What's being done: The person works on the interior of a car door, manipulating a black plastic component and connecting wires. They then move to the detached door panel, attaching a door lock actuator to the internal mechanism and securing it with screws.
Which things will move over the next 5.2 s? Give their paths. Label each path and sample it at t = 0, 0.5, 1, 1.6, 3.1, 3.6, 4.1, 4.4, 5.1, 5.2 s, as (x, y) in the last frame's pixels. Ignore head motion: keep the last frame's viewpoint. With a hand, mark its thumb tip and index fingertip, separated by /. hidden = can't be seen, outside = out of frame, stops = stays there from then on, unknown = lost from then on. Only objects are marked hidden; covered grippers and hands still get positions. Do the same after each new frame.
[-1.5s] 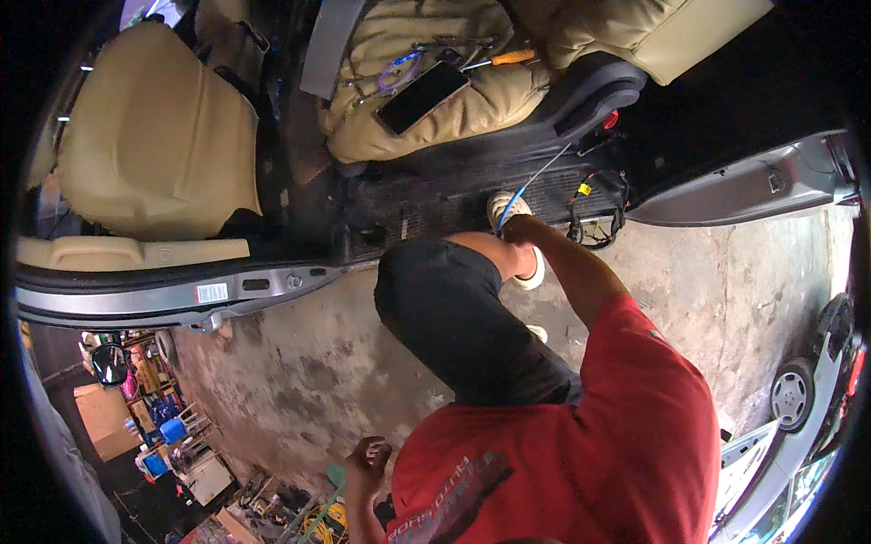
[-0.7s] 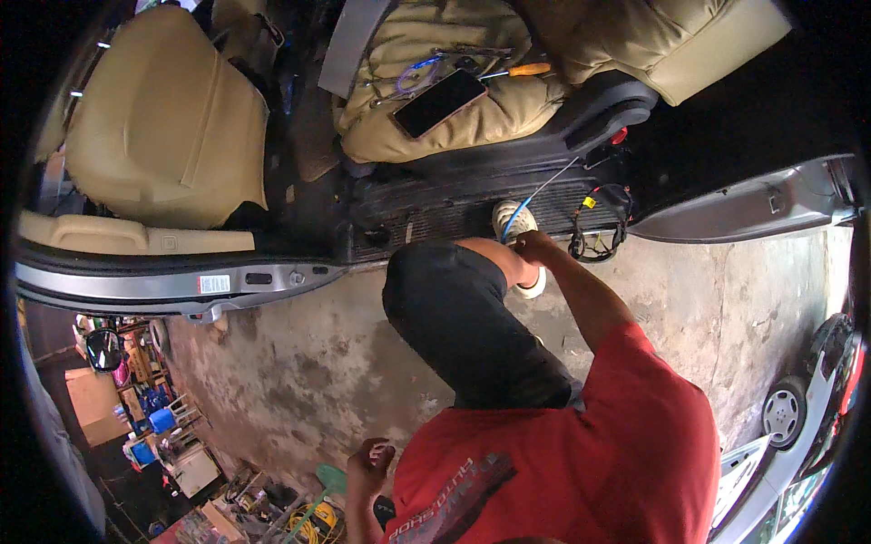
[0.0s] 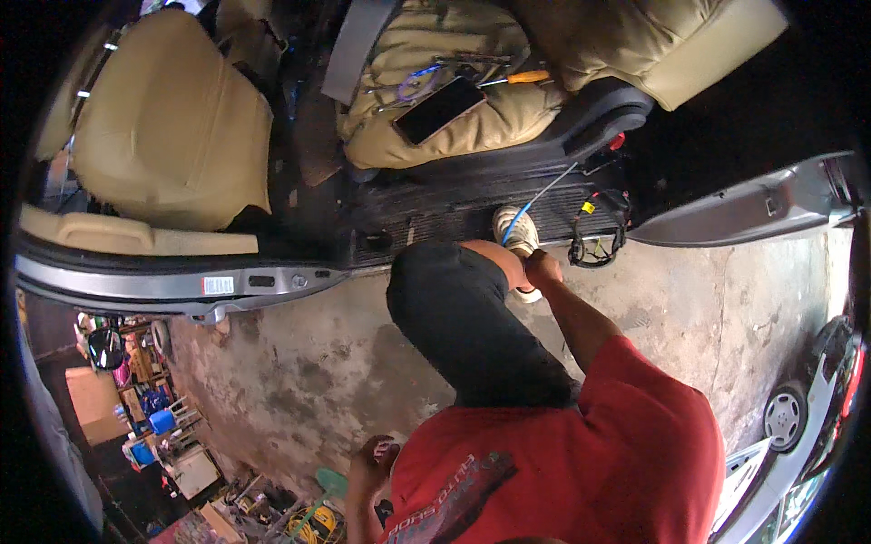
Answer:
black door lock actuator with blue cable: (525, 261) (550, 268) (624, 234) (545, 333) (287, 399) (213, 386) (231, 324) (227, 318) (176, 332) (175, 338)
left hand: (394, 447)/(388, 441) (401, 447)/(396, 440) (434, 443)/(430, 437) (445, 443)/(441, 439) (308, 450)/(312, 445) (325, 474)/(333, 474) (232, 461)/(237, 463) (226, 449)/(231, 450) (196, 423)/(200, 425) (188, 423)/(192, 425)
right hand: (524, 260)/(529, 258) (539, 255)/(540, 259) (620, 203)/(617, 206) (506, 325)/(512, 321) (284, 405)/(289, 404) (213, 394)/(219, 390) (232, 332)/(236, 329) (228, 326)/(231, 320) (176, 334)/(178, 333) (176, 342)/(178, 341)

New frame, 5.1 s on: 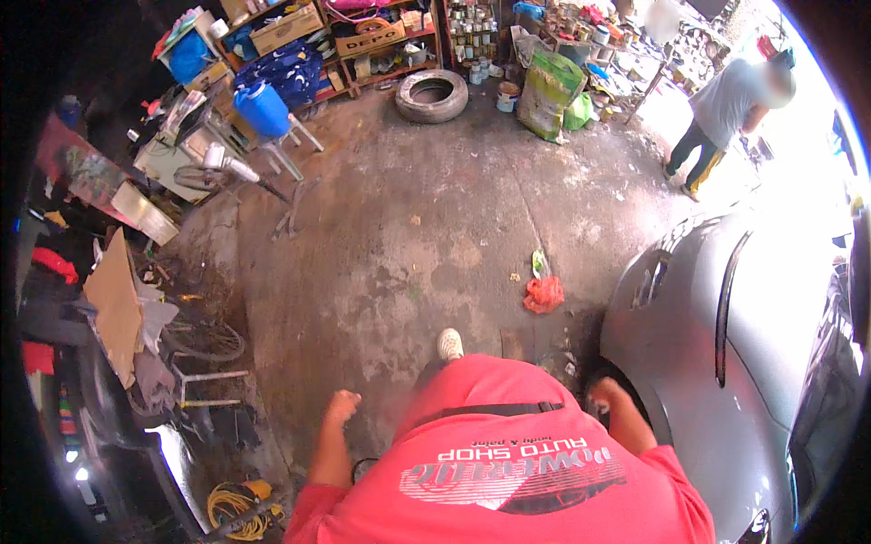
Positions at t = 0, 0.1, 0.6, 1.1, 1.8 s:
black door lock actuator with blue cable: (597, 404) (589, 404) (593, 316) (596, 176) hidden
left hand: (357, 397)/(354, 402) (337, 359)/(334, 364) (371, 257)/(365, 262) (400, 167)/(394, 173) (475, 76)/(470, 80)
right hand: (588, 394)/(590, 397) (578, 401)/(579, 406) (579, 310)/(580, 312) (592, 174)/(592, 181) (604, 215)/(606, 220)

